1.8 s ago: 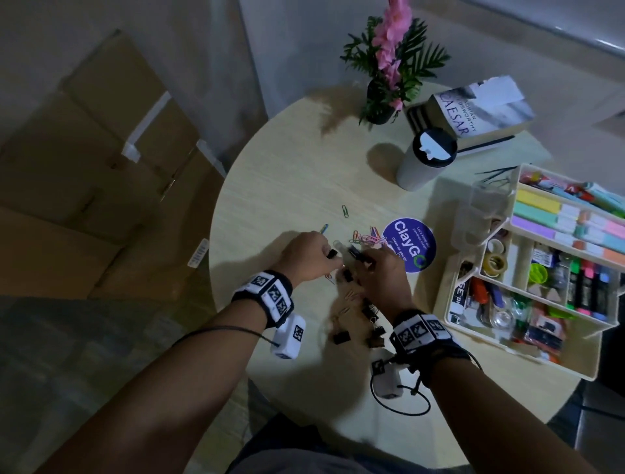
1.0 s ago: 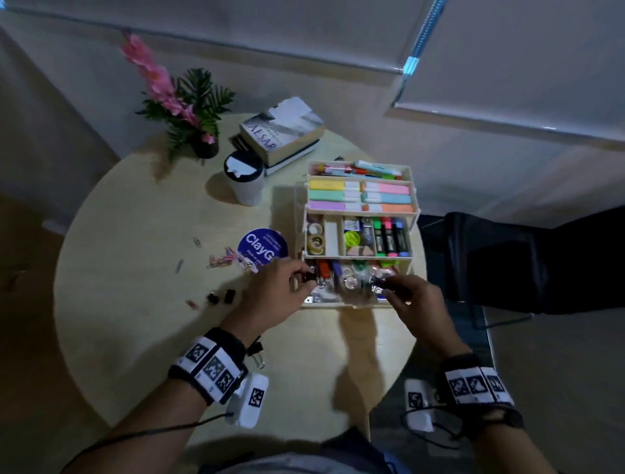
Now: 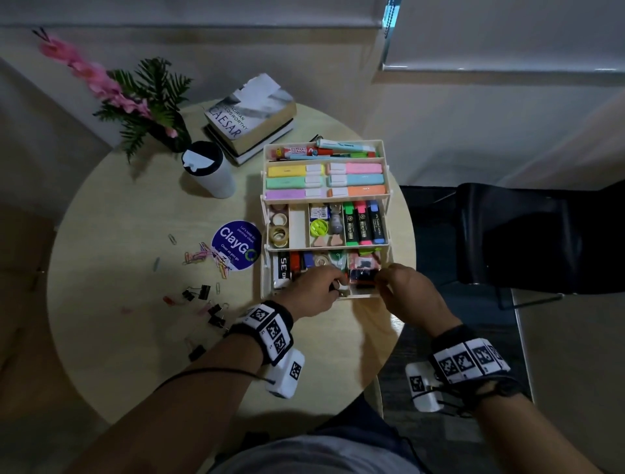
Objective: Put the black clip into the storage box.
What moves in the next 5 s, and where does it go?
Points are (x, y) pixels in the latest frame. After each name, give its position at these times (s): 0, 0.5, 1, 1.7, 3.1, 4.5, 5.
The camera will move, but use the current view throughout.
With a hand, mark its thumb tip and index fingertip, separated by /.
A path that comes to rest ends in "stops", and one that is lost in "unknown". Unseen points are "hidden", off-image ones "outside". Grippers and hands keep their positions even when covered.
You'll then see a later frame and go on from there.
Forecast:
black binder clip: (338, 286) (322, 292) (320, 295) hidden hidden hidden hidden
black binder clip: (373, 283) (334, 289) hidden hidden hidden hidden hidden
black binder clip: (196, 352) (196, 352) (196, 352) (195, 357) (317, 285) hidden hidden
black binder clip: (204, 291) (204, 291) (204, 291) (216, 300) (339, 287) hidden hidden
left hand: (336, 292)/(346, 285) (318, 300)/(336, 281) (177, 350)/(181, 336) (191, 362)/(196, 350) (317, 289)/(323, 278) (195, 296)/(201, 294) (188, 327)/(177, 332)
right hand: (383, 283)/(382, 289) (343, 287)/(334, 291) (239, 327)/(236, 317) (209, 310)/(204, 299) (333, 299)/(335, 293) (234, 320)/(225, 313) (232, 317)/(228, 312)

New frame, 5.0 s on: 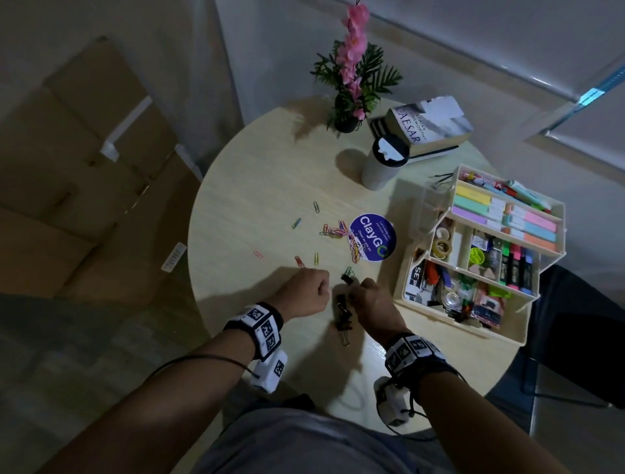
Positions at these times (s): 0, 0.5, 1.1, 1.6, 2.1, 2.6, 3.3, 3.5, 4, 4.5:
small black binder clip: (347, 279) (347, 279) (348, 278) (408, 290) (493, 319) (520, 324) hidden hidden hidden hidden
black binder clip: (341, 301) (340, 306) (327, 305) (343, 293) (449, 302) hidden hidden hidden hidden hidden
black binder clip: (345, 315) (345, 315) (345, 315) (345, 315) (345, 315) (345, 315) (345, 315) (345, 315) (361, 327) hidden
black binder clip: (343, 325) (343, 325) (343, 325) (343, 325) (343, 325) (343, 325) (343, 325) (343, 325) (357, 339) (344, 339)
left hand: (322, 293)/(320, 294) (343, 308)/(345, 294) (330, 314)/(332, 299) (348, 304)/(349, 288) (458, 307)/(462, 295) (463, 322)/(465, 310) (398, 295)/(417, 288) (331, 298)/(349, 294) (336, 341)/(360, 339) (332, 338)/(348, 340)
right hand: (355, 300)/(350, 295) (366, 307)/(357, 298) (346, 283)/(351, 280) (389, 297)/(396, 283) (478, 326)/(469, 316) (489, 326)/(485, 327) (453, 314)/(447, 308) (410, 327)/(398, 317) (368, 342)/(350, 324) (383, 338)/(378, 328)

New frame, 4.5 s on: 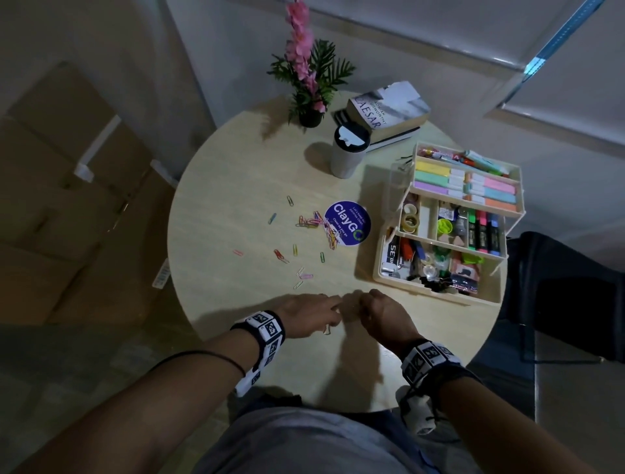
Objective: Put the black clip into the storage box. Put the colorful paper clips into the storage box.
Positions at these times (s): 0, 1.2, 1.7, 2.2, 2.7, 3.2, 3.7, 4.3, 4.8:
black binder clip: hidden (439, 284) (453, 282) hidden hidden hidden hidden hidden hidden
black binder clip: (330, 323) (409, 272) (432, 280) hidden hidden hidden hidden hidden hidden
bunch of colorful paper clips: (316, 222) (316, 222) (316, 222) (316, 222) (316, 222) (314, 221) (298, 247) (304, 256) (308, 264)
left hand: (316, 322)/(332, 322) (427, 281)/(424, 272) (441, 280)/(436, 274) (399, 273)/(404, 268) (277, 270)/(268, 245) (291, 291)/(276, 250) (298, 219)/(296, 198) (294, 286)/(304, 267) (296, 283)/(304, 251)
right hand: (366, 316)/(361, 308) (456, 288)/(445, 285) (470, 287)/(459, 286) (429, 278)/(418, 274) (346, 260)/(337, 249) (318, 232)/(332, 211) (320, 260)/(316, 232) (314, 275)/(301, 254) (307, 283)/(309, 259)

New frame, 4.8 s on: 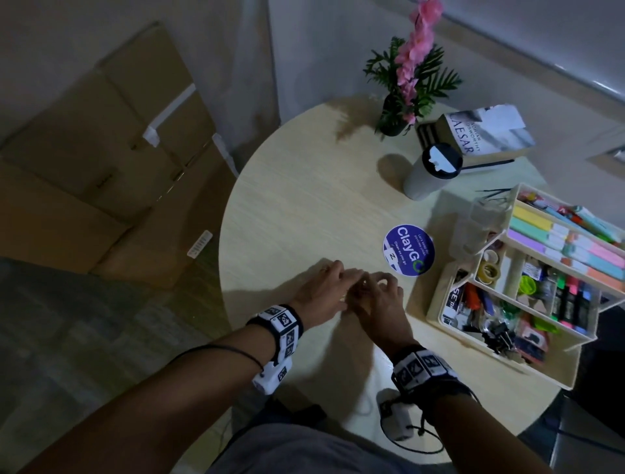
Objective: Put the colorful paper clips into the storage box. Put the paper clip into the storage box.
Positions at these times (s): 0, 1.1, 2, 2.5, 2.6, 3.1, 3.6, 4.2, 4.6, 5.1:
bunch of colorful paper clips: (359, 286) (416, 282) (515, 277) (517, 272) (512, 269) stops
left hand: (343, 303)/(360, 272) (403, 278)/(406, 274) (521, 276)/(524, 267) (510, 274)/(520, 259) (509, 273)/(522, 259) (487, 272)/(502, 262) (483, 284)/(499, 279) (431, 279)/(447, 276) (321, 325)/(328, 287) (336, 297)/(344, 285)
right hand: (354, 305)/(360, 280) (429, 296)/(423, 285) (529, 286)/(525, 292) (529, 278)/(525, 287) (532, 274)/(525, 279) (534, 305)/(529, 305) (507, 299)/(492, 306) (521, 290)/(517, 286) (385, 328)/(385, 306) (358, 308)/(357, 305)

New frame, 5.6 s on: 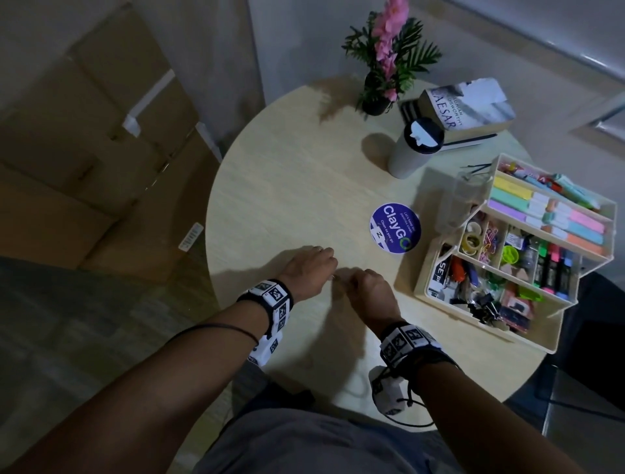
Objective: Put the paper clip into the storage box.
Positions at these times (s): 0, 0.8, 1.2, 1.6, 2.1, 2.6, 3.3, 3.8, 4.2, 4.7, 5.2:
few colorful paper clips: (337, 276) (378, 286) (392, 267) (496, 243) hidden hidden hidden hidden hidden hidden hidden
green paper clip: hidden hidden hidden hidden (354, 291) (354, 291) hidden hidden hidden hidden (391, 248)
left hand: (327, 274)/(327, 273) (362, 275)/(356, 276) (403, 279)/(398, 264) (388, 278)/(389, 269) (345, 282)/(351, 277) (337, 291)/(332, 283) (332, 272)/(332, 272) (321, 281)/(329, 271) (322, 275)/(330, 274) (335, 278)/(335, 273) (382, 256)/(381, 250)
right hand: (351, 284)/(351, 284) (386, 287)/(375, 280) (403, 260)/(390, 261) (504, 253)/(493, 248) (511, 262)/(503, 249) (371, 303)/(370, 301) (363, 294)/(359, 290) (355, 283)/(349, 282) (351, 279)/(352, 269) (364, 285)/(364, 286) (394, 254)/(392, 251)

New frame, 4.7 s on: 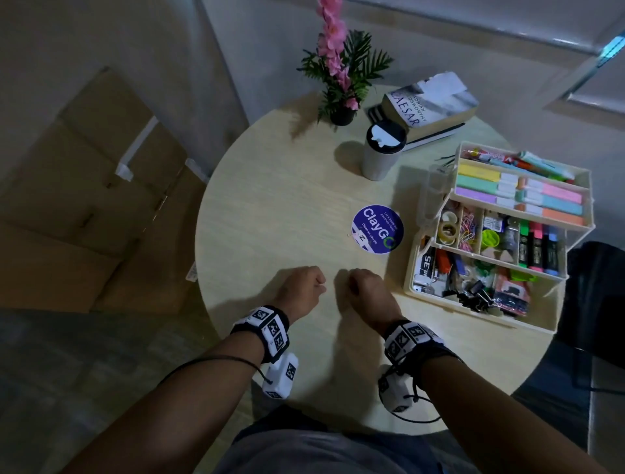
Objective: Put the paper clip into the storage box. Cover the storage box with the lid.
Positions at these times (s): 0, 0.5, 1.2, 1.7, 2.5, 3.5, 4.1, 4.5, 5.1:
green paper clip: hidden (369, 249) (415, 243) (449, 242) (452, 240) (490, 233) hidden hidden hidden
left hand: (323, 286)/(322, 281) (362, 258)/(360, 252) (354, 244)/(351, 232) (354, 232)/(349, 231) (357, 233)/(349, 235) (472, 229)/(471, 228) (490, 225)/(484, 232) (426, 179)/(420, 194) (431, 194)/(431, 201)
right hand: (353, 290)/(352, 291) (373, 255)/(371, 252) (416, 250)/(416, 243) (451, 248)/(449, 242) (455, 244)/(454, 239) (490, 235)/(485, 235) (532, 241)/(533, 239) (600, 207)/(602, 208) (585, 213)/(581, 209)

